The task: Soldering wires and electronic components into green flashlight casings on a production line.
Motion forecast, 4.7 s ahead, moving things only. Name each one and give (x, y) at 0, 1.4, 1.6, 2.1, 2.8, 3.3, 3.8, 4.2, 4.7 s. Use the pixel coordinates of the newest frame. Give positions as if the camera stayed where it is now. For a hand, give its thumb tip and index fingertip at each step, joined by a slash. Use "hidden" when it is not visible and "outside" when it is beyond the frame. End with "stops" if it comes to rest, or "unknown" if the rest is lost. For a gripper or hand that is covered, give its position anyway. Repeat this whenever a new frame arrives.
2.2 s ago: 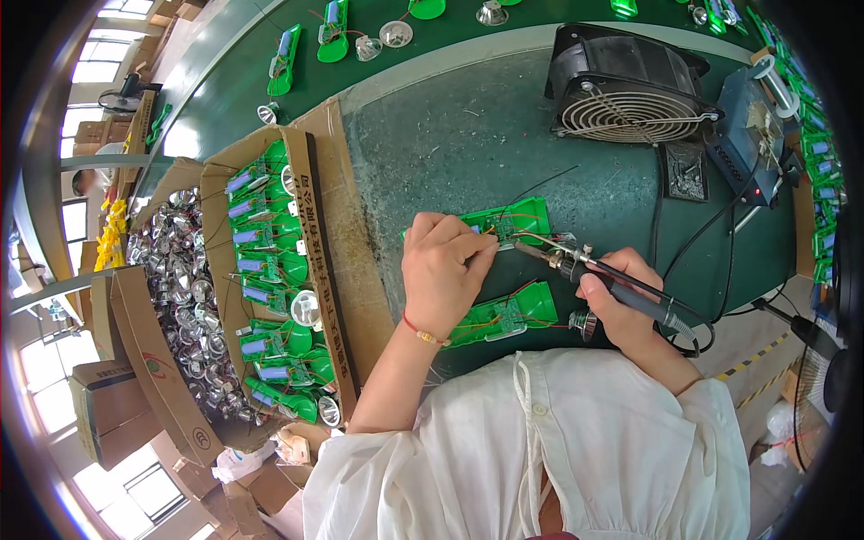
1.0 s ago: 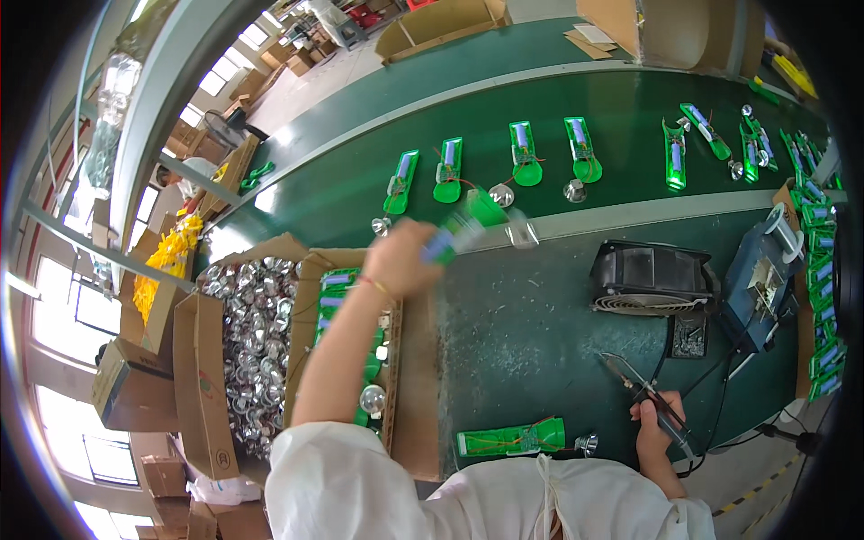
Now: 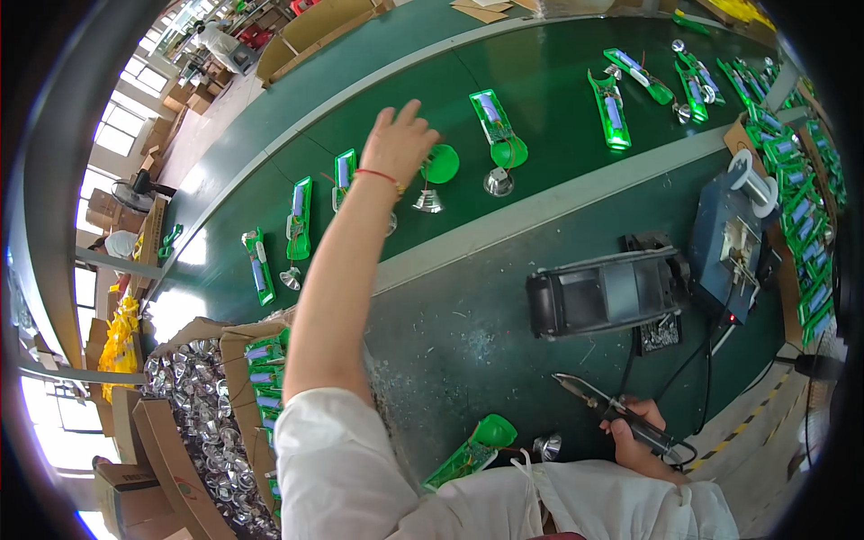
soldering iron with solder feeder: (624, 417) (612, 430) (611, 433) (583, 440) (575, 430) (588, 427) (600, 431) (582, 433) (574, 430)
green flashlight casing with battery: (429, 155) (472, 363) (470, 386) stops
left hand: (414, 145)/(427, 135) (446, 398)/(442, 367) (458, 417)/(455, 400) (471, 405)/(469, 401) unknown
right hand: (614, 417)/(624, 411) (605, 434)/(614, 422) (608, 437)/(616, 428) (556, 440)/(566, 426) (550, 426)/(560, 420) (573, 425)/(582, 416) (583, 429)/(590, 419) (559, 429)/(568, 420) (547, 425)/(557, 419)

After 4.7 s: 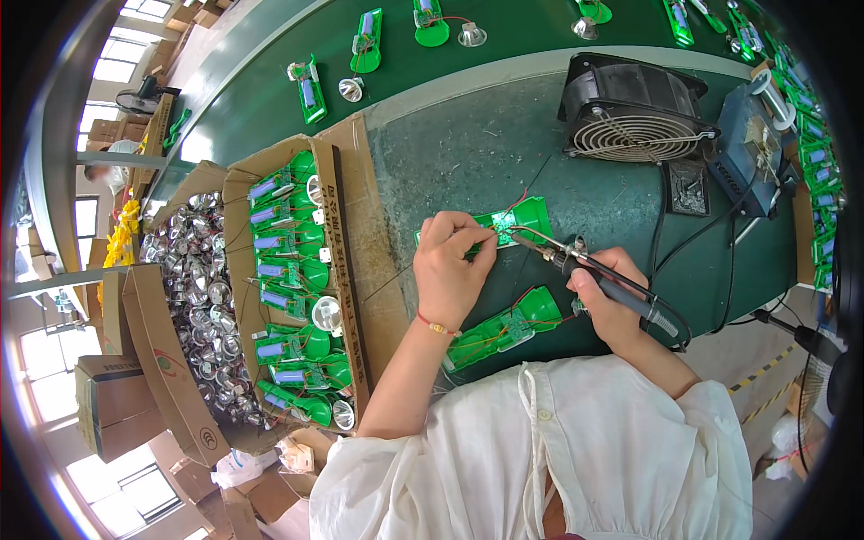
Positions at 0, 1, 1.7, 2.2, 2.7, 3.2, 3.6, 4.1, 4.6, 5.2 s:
soldering iron with solder feeder: (603, 279) (698, 284) (608, 285) (605, 285) (625, 284) (632, 283) (637, 279) (615, 287) (611, 280) (611, 281)
left hand: (487, 238)/(486, 233) (485, 236)/(483, 228) (485, 235)/(486, 225) (487, 237)/(486, 229) (486, 235)/(486, 226) (487, 235)/(488, 232) (467, 281)/(463, 272) (481, 240)/(481, 229) (490, 250)/(492, 241) unknown
right hand: (575, 269)/(585, 265) (692, 281)/(703, 270) (576, 277)/(585, 268) (579, 275)/(587, 268) (609, 280)/(616, 271) (618, 277)/(624, 269) (625, 277)/(633, 268) (599, 288)/(608, 277) (593, 274)/(603, 267) (593, 277)/(601, 271)

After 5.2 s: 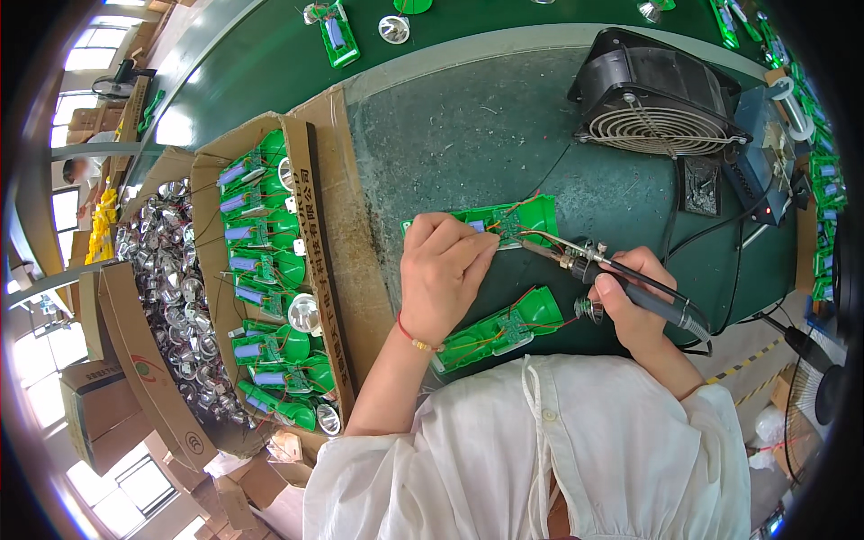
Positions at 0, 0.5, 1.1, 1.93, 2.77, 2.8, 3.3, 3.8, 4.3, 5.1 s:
soldering iron with solder feeder: (618, 282) (634, 279) (650, 268) (641, 279) (653, 254) (654, 255) (674, 275) (656, 303) (625, 295) (609, 276)
green flashlight casing with battery: (489, 220) (491, 220) (371, 80) (310, 44) stops
green flashlight casing with battery: outside outside outside outside (420, 139) (420, 139) (420, 139) (479, 216) (487, 217) (480, 229)
right hand: (600, 277)/(608, 269) (619, 271)/(624, 265) (644, 261)/(648, 258) (632, 285)/(647, 277) (644, 246)/(646, 245) (643, 246)/(646, 244) (672, 265)/(673, 261) (653, 296)/(657, 288) (606, 291)/(615, 282) (584, 266)/(594, 259)

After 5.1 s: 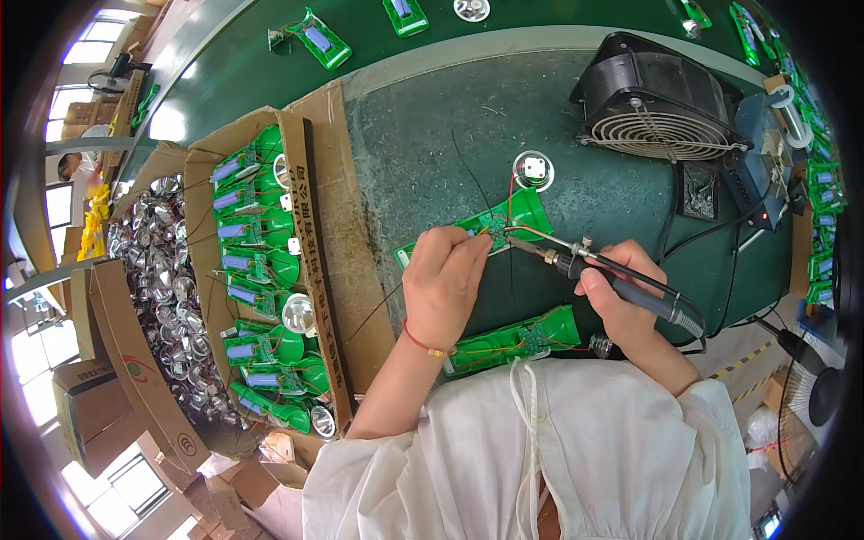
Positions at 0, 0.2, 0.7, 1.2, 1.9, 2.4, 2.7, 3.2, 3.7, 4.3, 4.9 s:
soldering iron with solder feeder: (607, 279) (608, 284) (627, 282) (646, 282) (630, 292) (616, 285) (615, 287) (614, 289) (618, 290) (618, 289) (705, 286)
left hand: (482, 243)/(483, 236) (483, 243)/(484, 237) (483, 237)/(481, 234) (475, 240)/(478, 231) (470, 245)/(472, 231) (489, 251)/(487, 247) (492, 252)/(491, 249) (497, 257)/(493, 254) (496, 258)/(488, 254) (494, 256)/(487, 254) (484, 252)/(477, 251)
right hand: (583, 269)/(593, 263) (586, 275)/(596, 268) (616, 275)/(622, 268) (640, 278)/(645, 270) (618, 284)/(625, 275) (602, 279)/(609, 270) (599, 280)/(607, 272) (595, 284)/(606, 276) (605, 284)/(615, 278) (601, 286)/(609, 276) (700, 279)/(711, 273)

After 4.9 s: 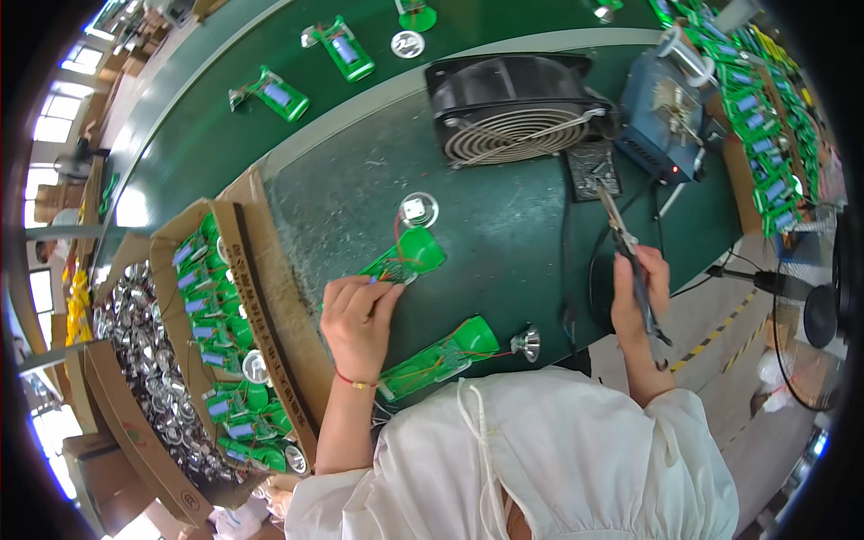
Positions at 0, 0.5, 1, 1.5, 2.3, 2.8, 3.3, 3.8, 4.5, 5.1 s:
soldering iron with solder feeder: (630, 262) (587, 295) (574, 288) (569, 281) (570, 287) (580, 268) (589, 261) (594, 259) (588, 257) (591, 270)
green flashlight casing with battery: (393, 266) (394, 260) (329, 217) (195, 144) (225, 138) stops
green flashlight casing with wires, no battery: (439, 359) (439, 359) (439, 359) (439, 359) (439, 359) (434, 327) (430, 308) stops
green flashlight casing with battery: (220, 328) (220, 328) (220, 328) (220, 328) (220, 328) (220, 328) (220, 328) (211, 298) (169, 272) (352, 239)
green flashlight casing with battery: (231, 356) (231, 356) (231, 356) (231, 356) (231, 356) (231, 356) (231, 356) (211, 354) (170, 337) (364, 284)
left hand: (396, 286)/(387, 285) (396, 291)/(391, 280) (318, 271)/(291, 213) (198, 193)/(171, 151) (270, 134)/(251, 119) (416, 364)/(410, 311) (215, 350)/(209, 344) (240, 306)/(241, 295) (198, 290)/(192, 279) (408, 234)/(408, 223)
right hand: (622, 256)/(634, 247) (575, 294)/(586, 279) (559, 286)/(568, 273) (561, 279)/(566, 270) (564, 289)/(571, 276) (574, 263)/(573, 255) (584, 253)/(580, 247) (586, 253)/(584, 247) (584, 257)/(582, 249) (582, 260)/(581, 253)

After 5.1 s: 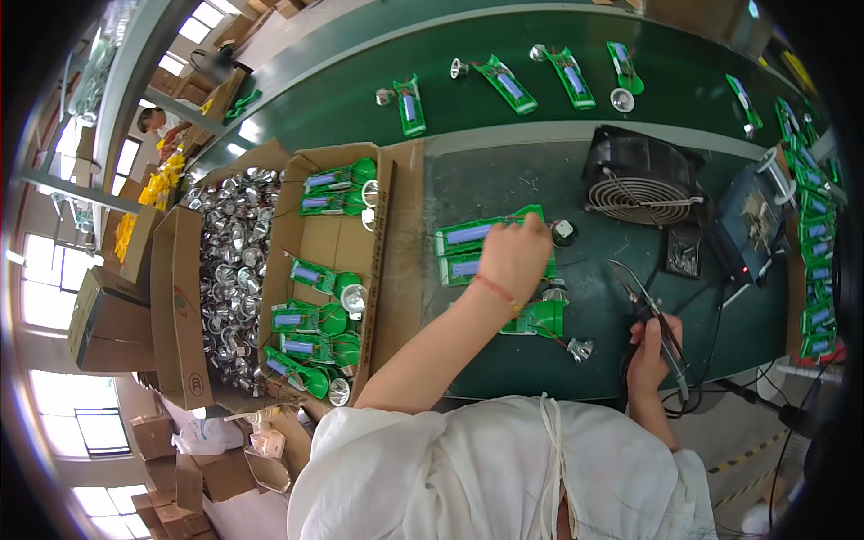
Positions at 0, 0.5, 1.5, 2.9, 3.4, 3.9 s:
soldering iron with solder feeder: (657, 328) (657, 323) (643, 318) (598, 314) (597, 315) (605, 311)
green flashlight casing with wires, no battery: (524, 320) (515, 349) (501, 354) stops
green flashlight casing with battery: (486, 231) (493, 231) (502, 230) (516, 257) stops
green flashlight casing with battery: (489, 266) (516, 310) stops
left hand: (532, 245)/(534, 237) (514, 357)/(515, 322) (488, 251)/(493, 220) (510, 265)/(507, 263) stops
right hand: (654, 317)/(654, 313) (656, 315)/(655, 311) (641, 316)/(644, 311) (580, 310)/(589, 299) (578, 310)/(586, 302) (592, 307)/(601, 303)

